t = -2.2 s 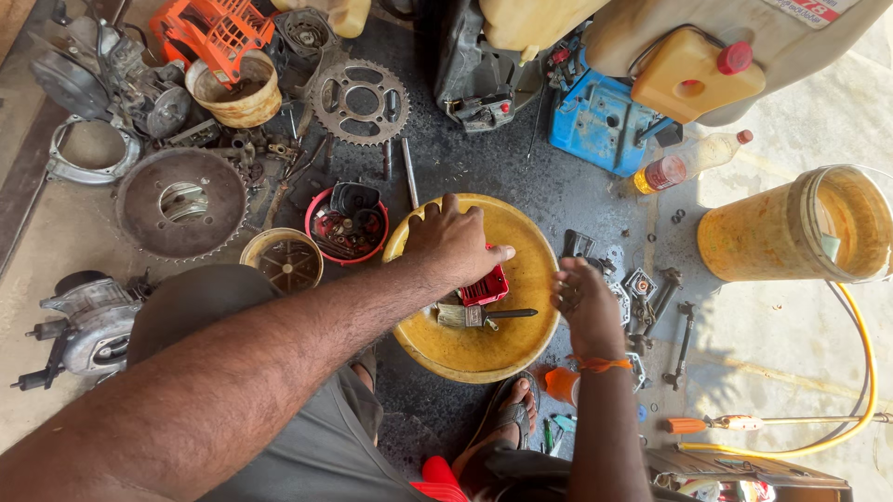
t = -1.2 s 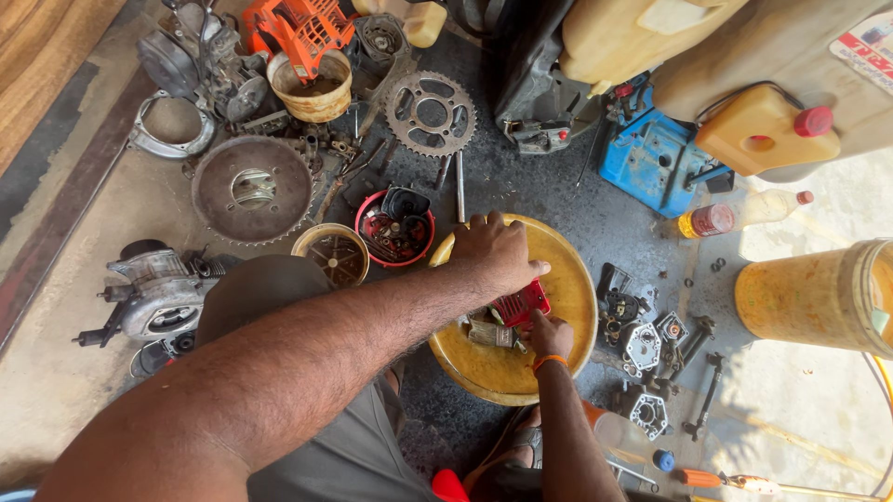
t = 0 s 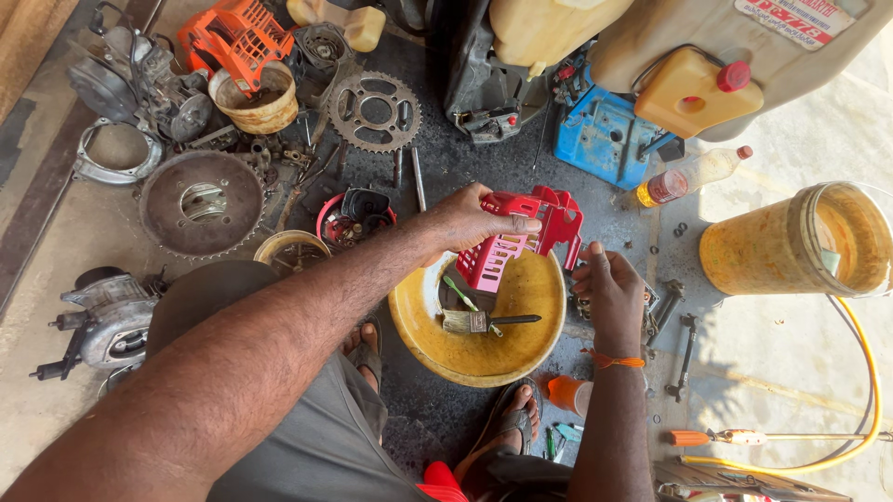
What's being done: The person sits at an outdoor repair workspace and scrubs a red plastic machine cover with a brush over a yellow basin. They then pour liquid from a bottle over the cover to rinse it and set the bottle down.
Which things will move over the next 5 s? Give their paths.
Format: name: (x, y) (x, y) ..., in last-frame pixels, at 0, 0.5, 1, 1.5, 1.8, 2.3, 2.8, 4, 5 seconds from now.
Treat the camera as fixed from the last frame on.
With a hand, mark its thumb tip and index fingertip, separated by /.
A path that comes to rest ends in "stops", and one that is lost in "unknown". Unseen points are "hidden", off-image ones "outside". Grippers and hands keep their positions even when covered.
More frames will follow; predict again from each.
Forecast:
red plastic machine cover: (519, 234) (520, 215) (517, 198) (518, 204) (521, 202) (529, 189) (528, 185) (508, 220) (551, 187)
black-handled paintbrush: (484, 321) (484, 321) (484, 321) (484, 321) (483, 315) (480, 310) (499, 301) (540, 265) (562, 317)
left hand: (534, 228)/(495, 204) (535, 208)/(505, 199) (535, 185)/(498, 182) (536, 194)/(499, 184) (538, 192)/(500, 186) (540, 170)/(535, 191) (524, 157)/(518, 197) (513, 180)/(508, 213) (547, 164)/(539, 185)
right hand: (596, 246)/(580, 259) (564, 265)/(554, 277) (501, 309)/(498, 326) (491, 310)/(497, 324) (484, 313)/(491, 322) (481, 306)/(488, 314) (495, 304)/(510, 303) (512, 245)/(512, 220) (545, 274)/(538, 257)

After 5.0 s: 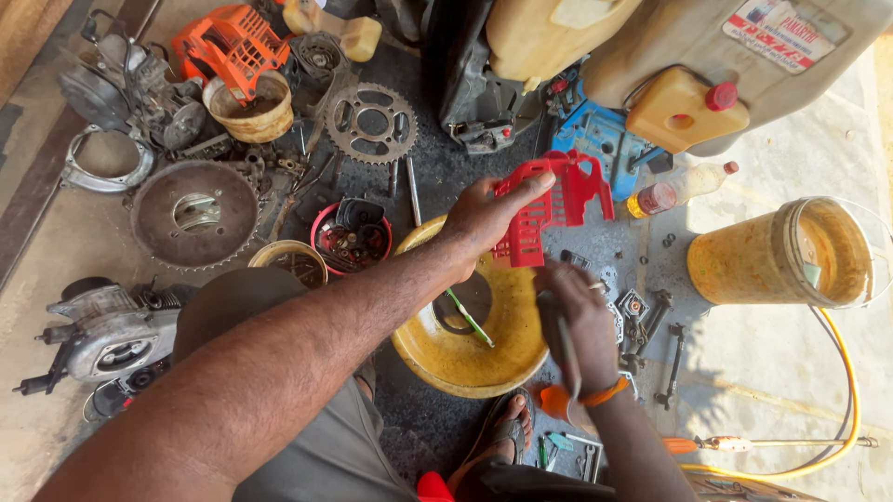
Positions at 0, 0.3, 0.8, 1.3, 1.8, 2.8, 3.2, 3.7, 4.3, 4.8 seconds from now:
red plastic machine cover: (547, 204) (546, 208) (543, 195) (536, 190) (521, 198) (503, 246) (505, 253) (500, 252) (499, 241) (503, 238)
black-handled paintbrush: (560, 335) (543, 331) (553, 321) (552, 314) (532, 301) (564, 289) (565, 308) (555, 312) (552, 310) (573, 290)
left hand: (544, 182)/(535, 201) (539, 190)/(525, 202) (534, 178)/(516, 189) (533, 175)/(508, 179) (521, 178)/(514, 202) (527, 234)/(492, 215) (534, 248)/(502, 216) (531, 249)/(501, 216) (529, 229)/(492, 203) (528, 233)/(492, 196)
right hand: (542, 289)/(534, 273) (523, 296)/(523, 271) (537, 278)/(540, 245) (544, 282)/(543, 247) (514, 289)/(507, 283) (544, 276)/(542, 248) (544, 282)/(538, 258) (538, 286)/(536, 263) (530, 287)/(529, 265) (549, 278)/(552, 257)

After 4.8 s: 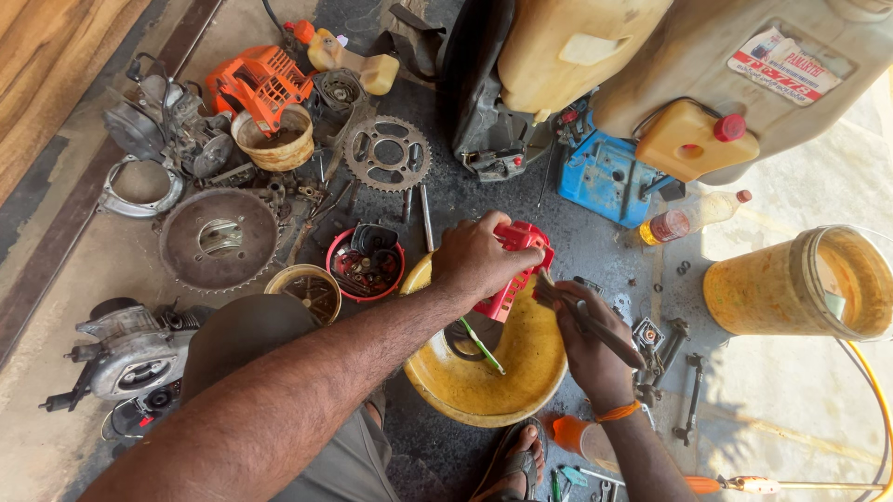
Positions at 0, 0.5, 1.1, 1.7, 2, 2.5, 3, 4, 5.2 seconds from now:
red plastic machine cover: (513, 265) (514, 265) (527, 284) (530, 273) (524, 270) (545, 285) (536, 284) (536, 273) (551, 266)
black-handled paintbrush: (583, 318) (562, 331) (522, 364) (542, 357) (577, 315) (558, 338) (571, 332) (557, 349) (644, 316)
left hand: (538, 259)/(502, 223) (541, 258)/(505, 226) (552, 277)/(516, 249) (554, 257)/(520, 238) (532, 240)/(518, 245) (544, 253)/(535, 261) (536, 248)/(528, 264) (546, 247)/(526, 244) (510, 231)/(543, 247)
right hand: (559, 306)/(562, 284) (538, 315)/(537, 300) (532, 330)/(531, 310) (540, 316)/(545, 291) (554, 302)/(553, 280) (559, 314)/(563, 280) (538, 308)/(539, 282) (549, 313)/(558, 277) (570, 295)/(567, 294)

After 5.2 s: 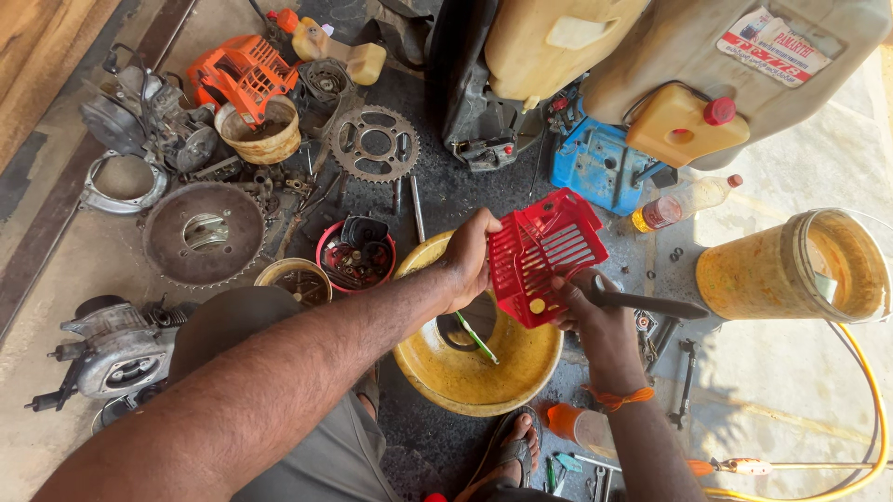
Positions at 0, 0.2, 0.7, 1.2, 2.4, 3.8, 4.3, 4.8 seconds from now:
red plastic machine cover: (541, 254) (544, 270) (530, 251) (526, 241) (543, 284) (539, 280) (528, 276) (537, 283)
black-handled paintbrush: (635, 301) (647, 288) (595, 305) (487, 326) (562, 338) (560, 332) (555, 335) (561, 330)
left hand: (499, 220)/(533, 235) (538, 242)/(533, 252) (510, 216)/(509, 240) (507, 204)/(512, 210) (519, 269)/(523, 269) (525, 266)/(526, 257) (511, 254)/(521, 248) (513, 264)/(514, 263)
right hand: (560, 282)/(558, 281) (567, 285)/(570, 282) (558, 285)/(548, 299) (494, 329)/(493, 323) (540, 326)/(537, 294) (534, 328)/(531, 297) (537, 337)/(531, 313) (552, 321)/(548, 293)

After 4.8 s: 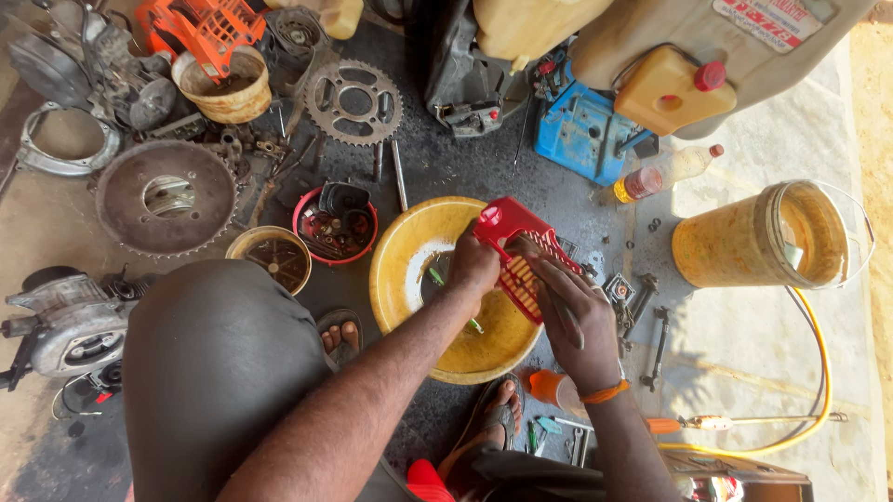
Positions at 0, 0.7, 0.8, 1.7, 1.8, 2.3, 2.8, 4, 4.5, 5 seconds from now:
red plastic machine cover: (525, 251) (526, 251) (524, 263) (535, 240) (537, 243) (531, 230) (484, 202) (486, 215) stops
black-handled paintbrush: (553, 297) (537, 310) (536, 325) (563, 286) (562, 305) (558, 298) (547, 296) (520, 308) (546, 299) (545, 301)
left hand: (501, 232)/(501, 231) (501, 240)/(487, 239) (498, 246)/(487, 243) (512, 236)/(494, 221) (513, 234)/(495, 211) (510, 217)/(510, 198) (483, 184)/(505, 193) (488, 214)/(494, 221) (496, 216)/(513, 231) (491, 223)/(508, 230)
right hand: (544, 289)/(540, 261) (518, 301)/(513, 278) (512, 311)/(503, 288) (560, 291)/(560, 266) (543, 299)/(545, 276) (536, 291)/(534, 268) (531, 302)/(527, 273) (513, 305)/(513, 277) (528, 291)/(535, 265) (528, 292)/(530, 265)

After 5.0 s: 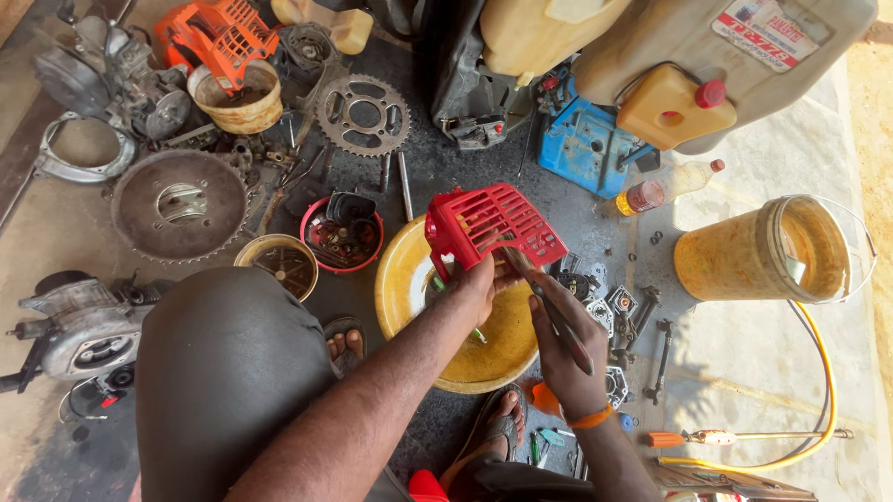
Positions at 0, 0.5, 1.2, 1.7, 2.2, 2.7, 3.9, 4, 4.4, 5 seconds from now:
red plastic machine cover: (493, 229) (501, 227) (479, 212) (476, 206) (466, 201) (466, 208) (485, 223) (487, 223) (501, 230) (484, 224)
black-handled paintbrush: (550, 310) (537, 317) (548, 309) (531, 308) (502, 319) stops
green toothbrush: (479, 333) (479, 333) (479, 333) (479, 333) (479, 333) (455, 297) (501, 271) (499, 269) (509, 263) (495, 271)
left hand: (496, 233)/(511, 240) (492, 233)/(503, 235) (482, 223)/(481, 221) (478, 216)/(478, 214) (470, 220)/(466, 219) (469, 222)/(467, 222) (499, 242)/(498, 242) (497, 239)/(495, 238) (502, 241)/(501, 241) (495, 235)/(495, 235)
right hand: (532, 301)/(534, 275) (526, 307)/(529, 280) (540, 313)/(539, 287) (528, 321)/(528, 300) (514, 306)/(496, 310) (459, 323)/(457, 323) (531, 305)/(530, 307) (528, 307)/(527, 311) (535, 304)/(536, 305) (531, 311)/(535, 316)

